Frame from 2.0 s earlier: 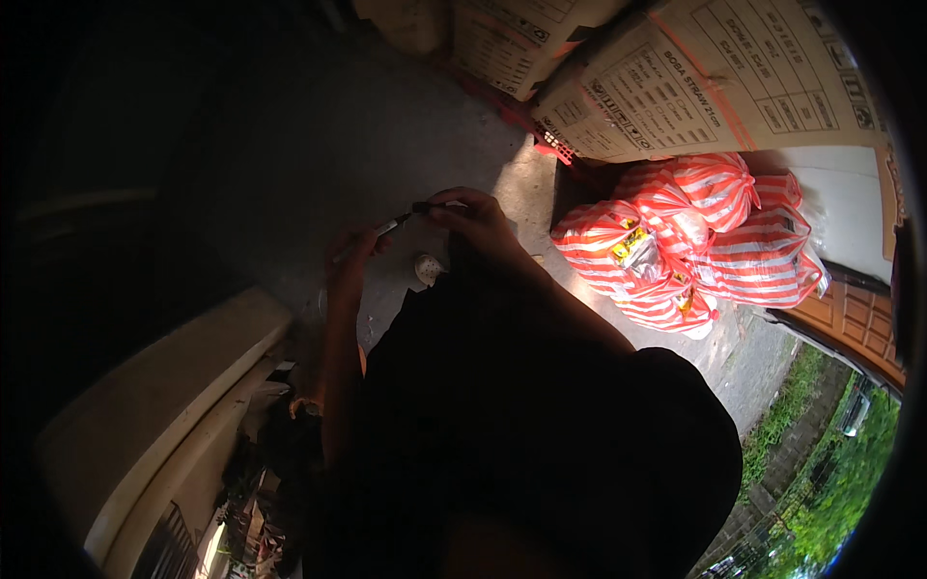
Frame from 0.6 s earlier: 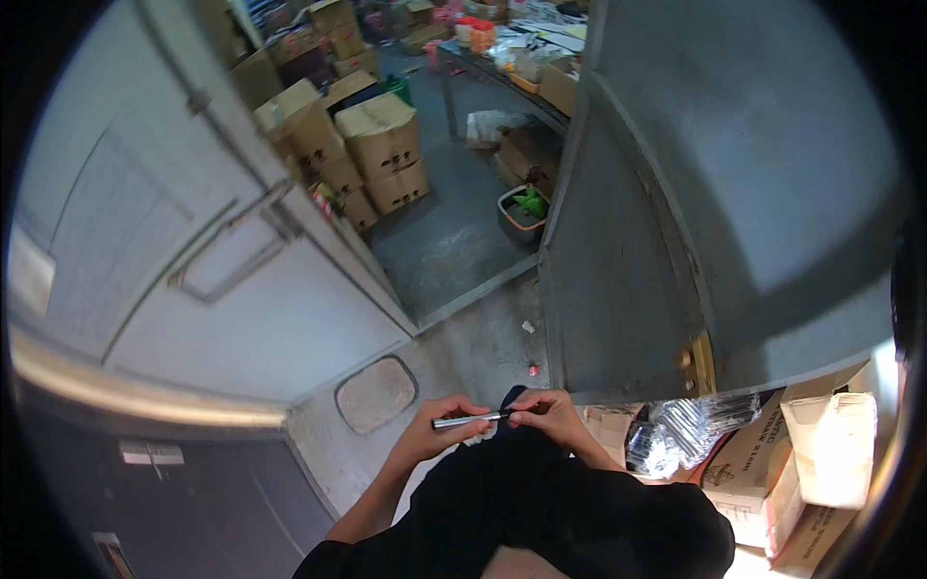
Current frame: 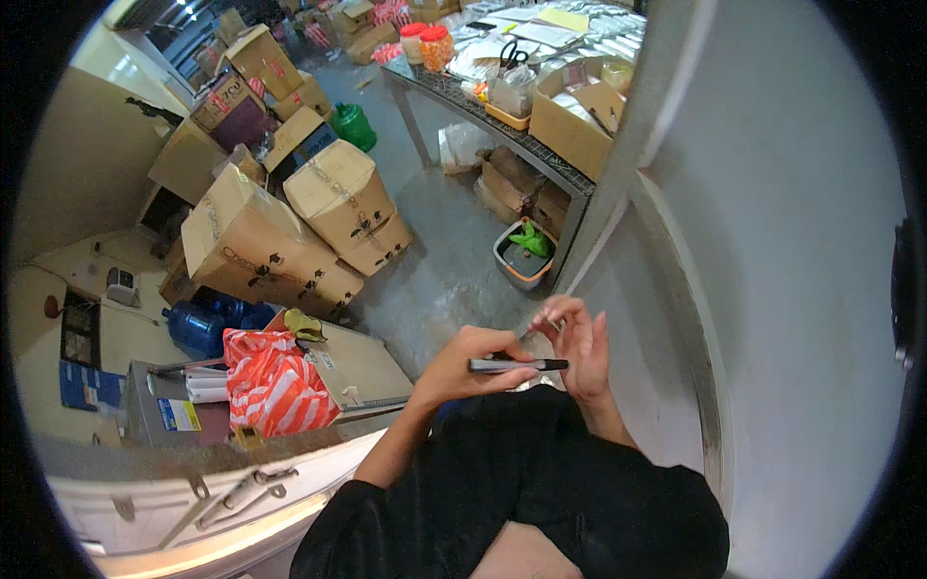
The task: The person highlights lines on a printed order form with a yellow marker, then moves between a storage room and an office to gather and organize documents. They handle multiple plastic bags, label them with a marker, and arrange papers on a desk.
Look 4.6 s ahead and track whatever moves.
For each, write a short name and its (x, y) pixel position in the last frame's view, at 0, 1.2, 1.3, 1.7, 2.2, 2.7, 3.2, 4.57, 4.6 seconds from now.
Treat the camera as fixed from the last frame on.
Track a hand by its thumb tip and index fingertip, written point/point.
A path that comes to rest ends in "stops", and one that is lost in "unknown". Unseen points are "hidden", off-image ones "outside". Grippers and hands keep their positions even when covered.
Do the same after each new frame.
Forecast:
grey marker with black cap: (517, 365) (502, 67) (507, 71) (498, 74) (498, 74) hidden hidden hidden hidden
white printed order form: (485, 59) (485, 59) (485, 59) (485, 59) (485, 59) (470, 26) (358, 41) (409, 6) (410, 5)
left hand: (530, 376)/(519, 363) (442, 100)/(448, 104) (443, 96)/(447, 101) (422, 7)/(434, 13) outside/(408, 1) (373, 40)/(376, 46) (324, 40)/(339, 47) outside outside
right hand: (603, 314)/(551, 320) (511, 79)/(515, 74) (516, 82)/(520, 74) (520, 64)/(534, 65) (488, 59)/(488, 67) (474, 29)/(479, 32) (354, 47)/(357, 49) (404, 12)/(416, 15) (406, 11)/(419, 14)

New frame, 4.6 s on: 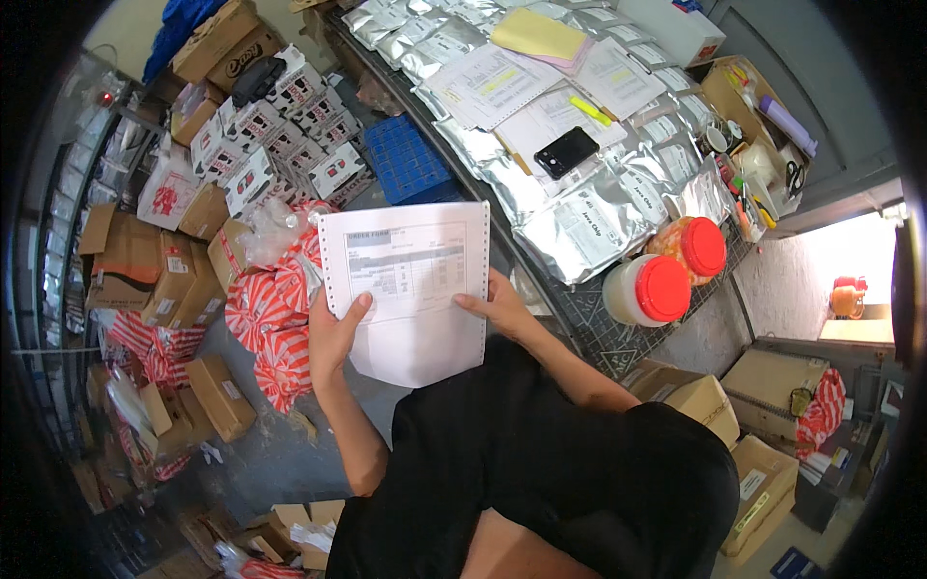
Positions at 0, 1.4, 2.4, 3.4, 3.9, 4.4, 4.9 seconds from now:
white printed order form: (404, 291) (604, 225) (579, 237) (570, 215) (595, 143) (585, 196) (587, 203)
clipboard with orange-highlighted papers: (488, 85) (496, 103) (496, 94) (508, 101) (475, 44) (479, 34) (479, 34)
ballpoint pen with black cap: hidden hidden hidden hidden (543, 116) (540, 118) (564, 109)
left hand: (370, 296)/(358, 275) (516, 32)/(512, 38) (468, 65)/(466, 69) (468, 89)/(471, 95) (445, 26)/(447, 19) (548, 101)/(556, 88) (562, 100)/(572, 98)
right hand: (459, 305)/(455, 274) (606, 274)/(623, 290) (575, 294)/(593, 314) (576, 285)/(581, 285) (584, 248)/(610, 228) (545, 280)/(578, 295) (541, 293)/(576, 298)

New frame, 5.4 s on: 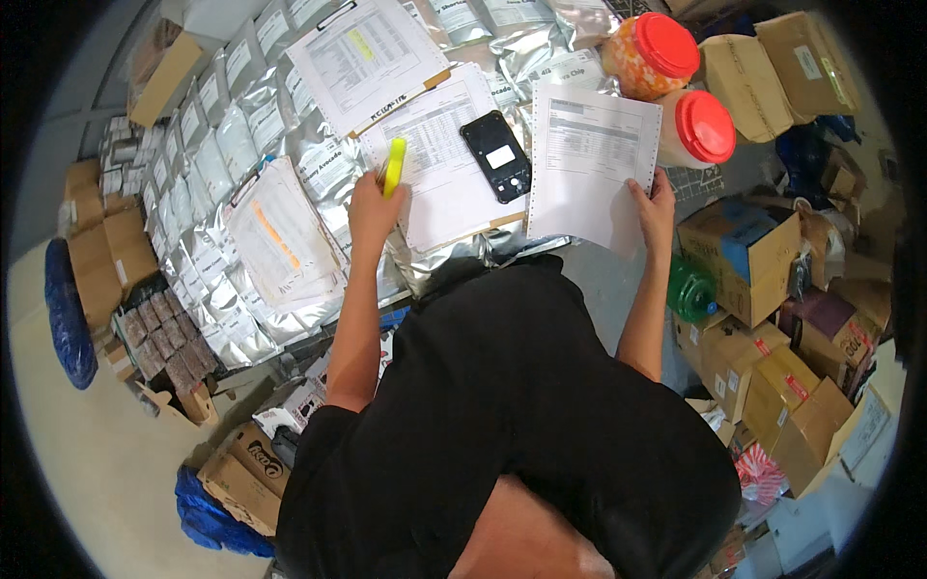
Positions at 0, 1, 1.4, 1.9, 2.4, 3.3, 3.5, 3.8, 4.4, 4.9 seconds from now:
white printed order form: (591, 162) (603, 149) (603, 149) (603, 149) (589, 172) (592, 179) (594, 178) (591, 177) (593, 181) (601, 182)
brown clipboard with order forms: (446, 162) (440, 166) (439, 206) (370, 156) (386, 155) (385, 152) (385, 152) (385, 152) (383, 155) (394, 169)
yellow highlighter: (394, 166) (348, 203) (348, 203) hidden hidden hidden hidden hidden hidden hidden
black smartphone: (498, 156) (494, 146) (493, 142) (493, 121) stops
ballpoint pen with black cap: (397, 160) (396, 216) (360, 221) (312, 230) (386, 214) (374, 215) (370, 217) (377, 215) (368, 206) (306, 154)
left hand: (399, 187)/(379, 175) (419, 210)/(409, 223) (403, 256)/(393, 247) (342, 219)/(336, 213) (398, 224)/(382, 202) (412, 213)/(409, 173) (402, 218)/(406, 183) (401, 221)/(411, 188) (394, 210)/(405, 181) (316, 155)/(316, 135)
right hand: (631, 180)/(641, 164) (486, 187)/(512, 110) (494, 171)/(513, 96) (489, 144)/(511, 78) (655, 183)/(681, 177) (643, 190)/(647, 191) (642, 188)/(647, 187) (640, 191)/(645, 188) (639, 188)/(644, 184) (639, 187)/(641, 171)

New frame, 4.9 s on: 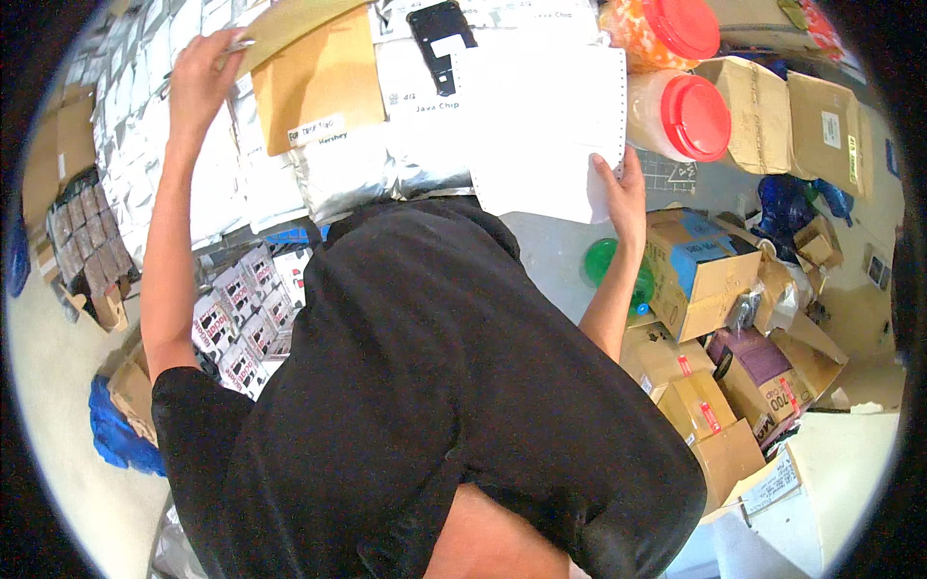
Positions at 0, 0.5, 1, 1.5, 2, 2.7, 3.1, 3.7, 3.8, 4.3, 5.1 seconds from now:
white printed order form: (542, 127) (554, 118) (526, 84) (338, 67) (265, 78) (252, 83) (234, 105) hidden hidden hidden hidden
brown clipboard with order forms: (316, 72) (318, 58) (314, 62) (274, 80) (286, 61) (281, 60) (271, 69) (324, 53) (327, 55) (342, 49) (347, 55)
ballpoint pen with black cap: (232, 48) (212, 6) outside hidden hidden hidden (246, 1) (280, 136) (261, 158) (276, 143) (262, 72)
left hand: (236, 50)/(240, 28) (218, 5)/outside outside outside outside outside (241, 12)/outside (292, 138)/(283, 117) (281, 150)/(265, 130) (282, 143)/(284, 145) (274, 74)/(274, 77)
right hand: (596, 157)/(605, 141) (611, 158)/(621, 136) (607, 139)/(619, 114) (485, 88)/(497, 62) (366, 71)/(400, 34) (363, 58)/(386, 15) (382, 61)/(404, 28) outside outside outside outside

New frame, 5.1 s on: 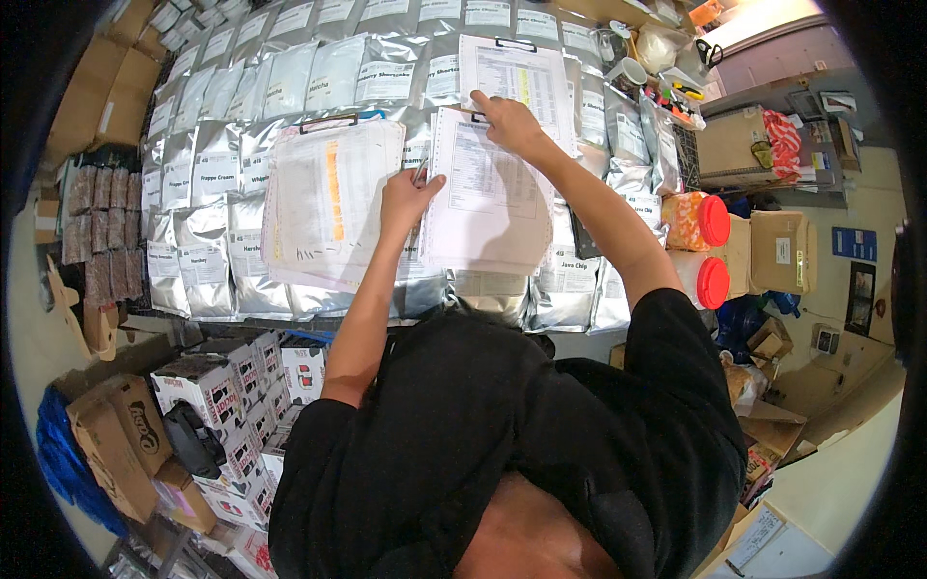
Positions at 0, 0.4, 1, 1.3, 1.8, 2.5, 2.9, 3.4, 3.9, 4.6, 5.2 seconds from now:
clipboard with yellow-highlighted papers: (519, 85) (519, 85) (519, 85) (518, 88) (520, 92) (606, 60) (498, 113) stops
brown clipboard with order forms: (490, 191) (487, 188) (491, 193) (494, 204) (487, 220) (540, 173) stops
ballpoint pen with black cap: (422, 172) (427, 161) (424, 201) (439, 222) (423, 173) (400, 100) (375, 249) (463, 122) (490, 141) stops
left hand: (440, 182)/(426, 181) (437, 171)/(427, 159) (442, 209)/(424, 205) (450, 222)/(441, 228) (441, 249)/(436, 246) (420, 104)/(409, 92) (390, 227)/(395, 213) (466, 140)/(459, 112) (523, 154)/(519, 119) (805, 501)/(820, 495) (824, 451)/(842, 431)
right hand: (494, 123)/(477, 98) (494, 126)/(484, 98) (546, 110)/(580, 116) (544, 106)/(576, 108) (551, 102)/(566, 102) (660, 76)/(678, 64) (547, 161)/(544, 145) (594, 578)/(585, 541) (561, 344)/(551, 328) (583, 256)/(602, 231) (584, 259)/(600, 232)

